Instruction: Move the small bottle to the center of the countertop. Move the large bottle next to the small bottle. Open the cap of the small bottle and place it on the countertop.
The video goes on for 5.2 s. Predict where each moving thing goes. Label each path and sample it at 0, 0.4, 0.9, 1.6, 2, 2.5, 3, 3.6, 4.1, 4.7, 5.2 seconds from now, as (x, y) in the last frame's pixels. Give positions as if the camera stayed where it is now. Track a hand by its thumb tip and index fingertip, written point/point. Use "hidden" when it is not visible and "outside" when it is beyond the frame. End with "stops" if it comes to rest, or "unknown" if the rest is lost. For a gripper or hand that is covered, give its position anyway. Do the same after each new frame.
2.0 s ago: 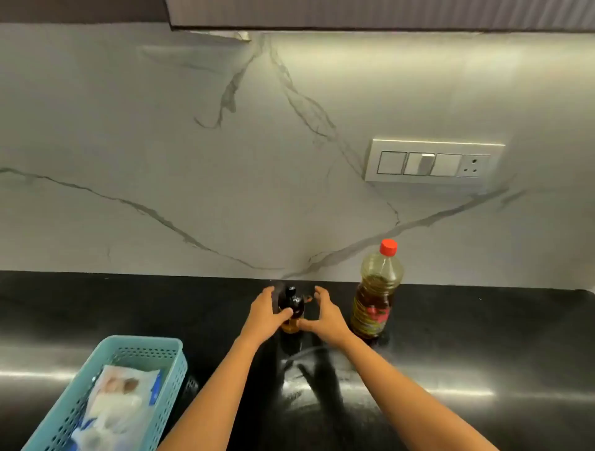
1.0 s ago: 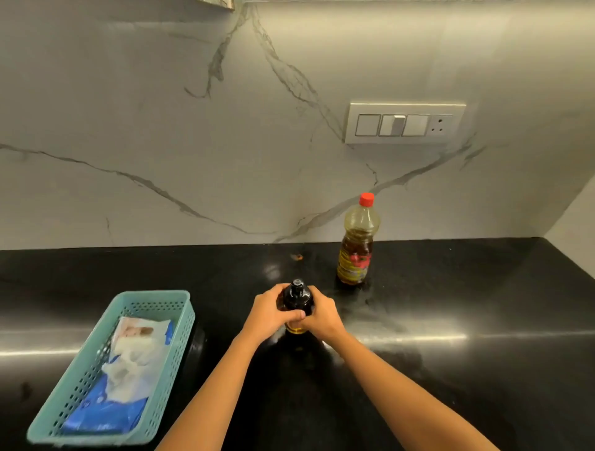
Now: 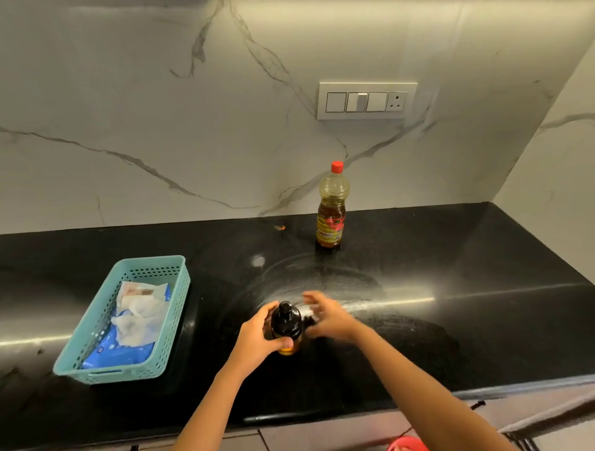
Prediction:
small amber glass bottle: (286, 333) (284, 331) (284, 331) (284, 331) (284, 331) (284, 331) (282, 335) (286, 331) (280, 324) (276, 315) (277, 321)
black bottle cap: (286, 314) (285, 313) (285, 313) (285, 313) (285, 313) (285, 313) (284, 314) (292, 304) (313, 293) (309, 314) (307, 320)
large plastic oil bottle: (332, 210) (332, 210) (333, 210) (370, 277) (378, 303) stops
red bottle cap: (337, 167) (337, 167) (337, 169) (379, 225) (396, 254) stops
left hand: (296, 345)/(285, 304) (295, 233)/(284, 228) (324, 202)/(316, 193) (358, 278)/(347, 254) (341, 320)/(329, 291) (294, 342)/(258, 303) (297, 351)/(280, 320) (300, 348)/(287, 317) (297, 343)/(283, 314) (290, 335)/(276, 305) (317, 321)/(265, 284)
right hand: (304, 334)/(300, 295) (327, 218)/(355, 200) (322, 206)/(334, 195) (354, 274)/(371, 253) (363, 303)/(384, 280) (344, 346)/(382, 335) (269, 334)/(276, 296) (283, 306)/(284, 298) (313, 297)/(315, 296) (310, 318)/(316, 309) (321, 282)/(321, 263)

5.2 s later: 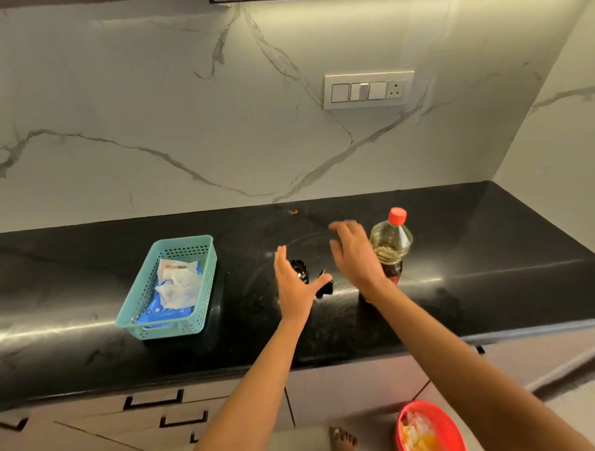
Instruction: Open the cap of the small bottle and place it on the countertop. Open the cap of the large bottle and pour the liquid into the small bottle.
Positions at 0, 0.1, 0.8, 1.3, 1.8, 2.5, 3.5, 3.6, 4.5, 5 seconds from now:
large plastic oil bottle: (388, 256) (388, 256) (386, 266) (385, 265) (385, 265) (384, 264) (369, 278) stops
red bottle cap: (397, 216) (397, 216) (399, 212) (394, 212) (397, 212) (413, 197) hidden hidden hidden hidden
left hand: (332, 274)/(286, 247) (354, 273)/(312, 238) (411, 251)/(380, 222) (408, 251)/(380, 222) (407, 251)/(381, 222) (406, 256)/(381, 236) (359, 261)/(342, 268) (358, 263)/(340, 270) (358, 258)/(340, 270) (356, 259)/(340, 270)
right hand: (334, 239)/(333, 225) (352, 217)/(351, 205) (389, 209)/(401, 216) (391, 213)/(388, 206) (388, 217)/(381, 213) (409, 200)/(401, 194) (368, 215)/(359, 214) (368, 215)/(359, 214) (367, 220)/(358, 218) (366, 221)/(357, 219)

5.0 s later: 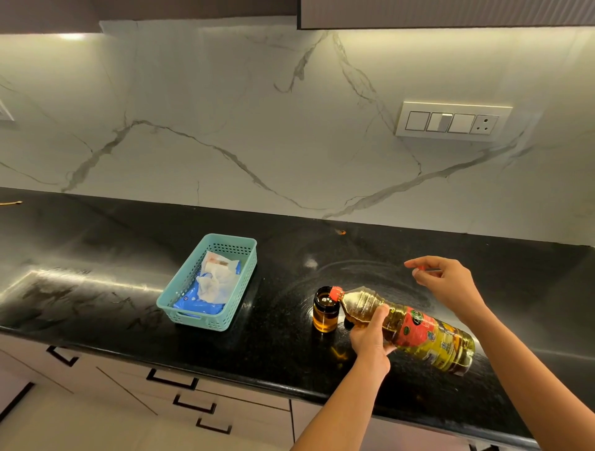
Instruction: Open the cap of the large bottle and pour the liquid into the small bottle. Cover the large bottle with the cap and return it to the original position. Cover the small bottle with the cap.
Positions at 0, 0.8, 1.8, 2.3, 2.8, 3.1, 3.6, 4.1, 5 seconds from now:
black bottle cap: (349, 324) (349, 324) (349, 324) (349, 324) (349, 324) (349, 324) (349, 324) (356, 317) (334, 285)
large plastic oil bottle: (407, 328) (408, 325) (409, 312) (440, 325) (443, 327) (446, 325) (450, 320) (440, 318) (440, 318)
red bottle cap: hidden hidden (452, 250) (479, 275) (479, 280) (479, 276) stops
left hand: (394, 307)/(374, 313) (395, 306)/(375, 311) (432, 304)/(407, 286) (475, 328)/(450, 293) (474, 334)/(453, 297) (480, 330)/(456, 297) (482, 332)/(440, 285) (332, 330)/(303, 285) (333, 328)/(327, 299)
right hand: (414, 269)/(405, 265) (418, 270)/(408, 266) (448, 257)/(446, 240) (485, 278)/(464, 266) (467, 286)/(470, 271) (474, 260)/(487, 268) (461, 253)/(497, 250) (358, 316)/(366, 305) (331, 284)/(326, 276)

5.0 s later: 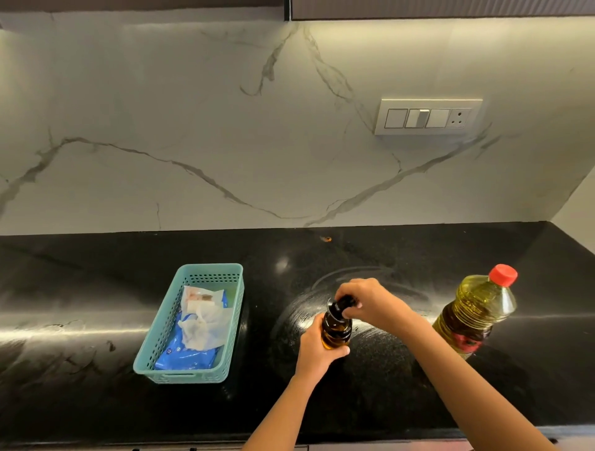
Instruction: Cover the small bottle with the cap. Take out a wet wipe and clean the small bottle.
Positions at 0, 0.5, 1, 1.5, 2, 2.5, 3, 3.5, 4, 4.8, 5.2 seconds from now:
black bottle cap: (343, 305) (336, 317) (334, 319) (336, 318) (337, 316) (337, 316) (337, 316) (337, 316) (337, 316) (337, 318) (340, 321)
white wet wipe: (206, 326) (206, 326) (206, 326) (206, 326) (206, 330) (200, 296) (236, 254) (346, 267) (425, 302) (352, 327) (353, 326)
left hand: (350, 354)/(339, 323) (351, 350)/(338, 319) (350, 350)/(339, 322) (242, 310)/(239, 288) (185, 332)/(181, 319) (192, 325)/(188, 315) (181, 252)/(217, 261) (334, 258)/(333, 253) (336, 298)/(325, 286) (352, 348)/(339, 316) (342, 359)/(344, 315)
right hand: (345, 308)/(338, 299) (338, 312)/(332, 304) (329, 317)/(337, 306) (255, 272)/(254, 267) (196, 312)/(200, 313) (197, 272)/(198, 273) (229, 225)/(225, 224) (357, 256)/(348, 250) (425, 282)/(423, 284) (357, 325)/(334, 333) (358, 317)/(334, 324)

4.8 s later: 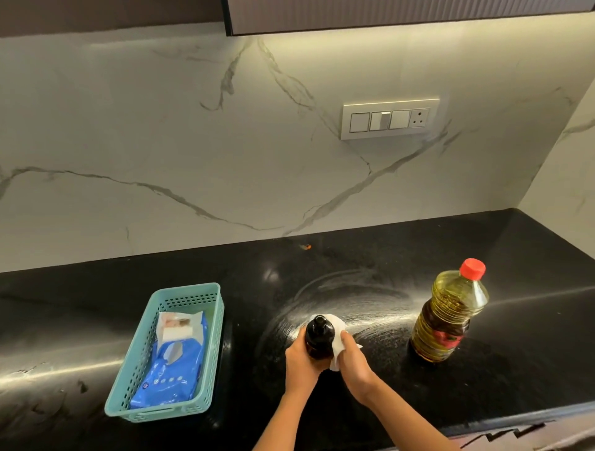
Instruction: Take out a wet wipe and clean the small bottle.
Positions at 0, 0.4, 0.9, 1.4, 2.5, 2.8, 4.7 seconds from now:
small amber glass bottle: (320, 342) (320, 347) (322, 336) (320, 299) (301, 289) (300, 287) (299, 250)
black bottle cap: (320, 328) (323, 331) (321, 321) (320, 277) (298, 261) (299, 260) (299, 240)
white wet wipe: (337, 335) (337, 335) (345, 329) (318, 340) (328, 290) (326, 286) (367, 305)
left hand: (338, 358)/(322, 326) (328, 371)/(326, 324) (343, 358)/(331, 323) (330, 323)/(325, 292) (315, 313)/(297, 276) (318, 307)/(299, 272) (312, 259)/(296, 243)
right hand: (340, 333)/(318, 344) (341, 325)/(316, 335) (346, 330)/(329, 327) (326, 295)/(308, 309) (324, 295)/(306, 290) (320, 279)/(297, 276) (367, 290)/(360, 294)

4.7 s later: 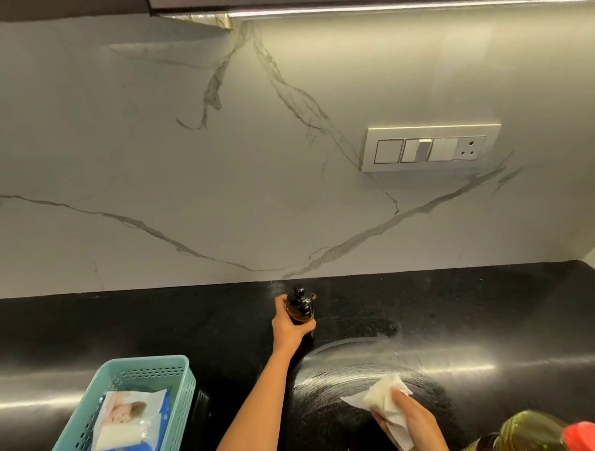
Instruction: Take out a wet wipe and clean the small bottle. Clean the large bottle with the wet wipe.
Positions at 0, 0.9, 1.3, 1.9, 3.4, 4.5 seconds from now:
large plastic oil bottle: (525, 437) (525, 437) (489, 442) (459, 434) (367, 383) (371, 402)
red bottle cap: (580, 436) (580, 436) (580, 431) (515, 401) (377, 335) (384, 373)
white wet wipe: (386, 402) outside outside outside (431, 410) (411, 390)
left hand: (315, 325)/(296, 300) outside/(513, 411) outside/(549, 426) outside/(501, 414) (408, 449)/(373, 354) (410, 446)/(374, 378)
right hand: (388, 389)/(378, 390) outside outside outside/(511, 449) (419, 409)/(376, 403) (403, 380)/(368, 379)

